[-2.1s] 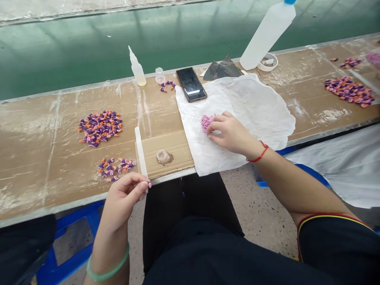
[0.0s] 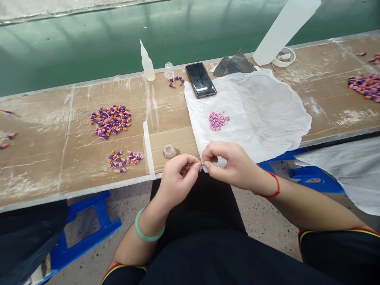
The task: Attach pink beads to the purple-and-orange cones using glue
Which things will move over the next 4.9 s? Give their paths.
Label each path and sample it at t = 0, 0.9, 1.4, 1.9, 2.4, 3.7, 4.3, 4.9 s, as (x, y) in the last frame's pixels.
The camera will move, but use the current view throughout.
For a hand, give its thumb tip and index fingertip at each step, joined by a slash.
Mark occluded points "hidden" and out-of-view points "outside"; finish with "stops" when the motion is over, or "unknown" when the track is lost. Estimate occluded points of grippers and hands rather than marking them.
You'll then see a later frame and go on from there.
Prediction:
purple-and-orange cone: (199, 165) (169, 173) (162, 168) (163, 171) (164, 172) (166, 174) (171, 190) (163, 169)
small pink bead: (202, 164) (181, 165) (168, 166) (167, 170) (166, 171) (168, 173) (172, 192) (165, 167)
left hand: (199, 164)/(198, 171) (180, 173)/(176, 175) (164, 172)/(161, 169) (165, 176)/(163, 172) (166, 177)/(163, 175) (168, 178)/(165, 175) (169, 188)/(171, 192) (167, 173)/(164, 170)
right hand: (206, 164)/(210, 168) (174, 149)/(178, 152) (167, 165)/(175, 168) (172, 168)/(175, 174) (174, 168)/(175, 176) (174, 171)/(182, 182) (178, 192)/(181, 202) (177, 164)/(173, 172)

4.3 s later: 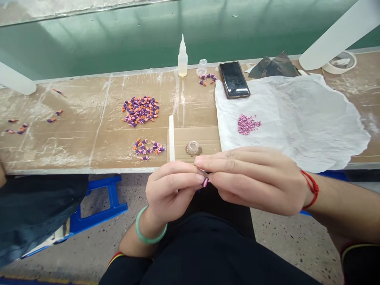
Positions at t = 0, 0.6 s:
purple-and-orange cone: (205, 182) (195, 161)
small pink bead: (205, 184) (198, 159)
left hand: (200, 180)/(206, 183) (200, 165)/(195, 162)
right hand: (215, 185)/(213, 196) (209, 158)/(203, 166)

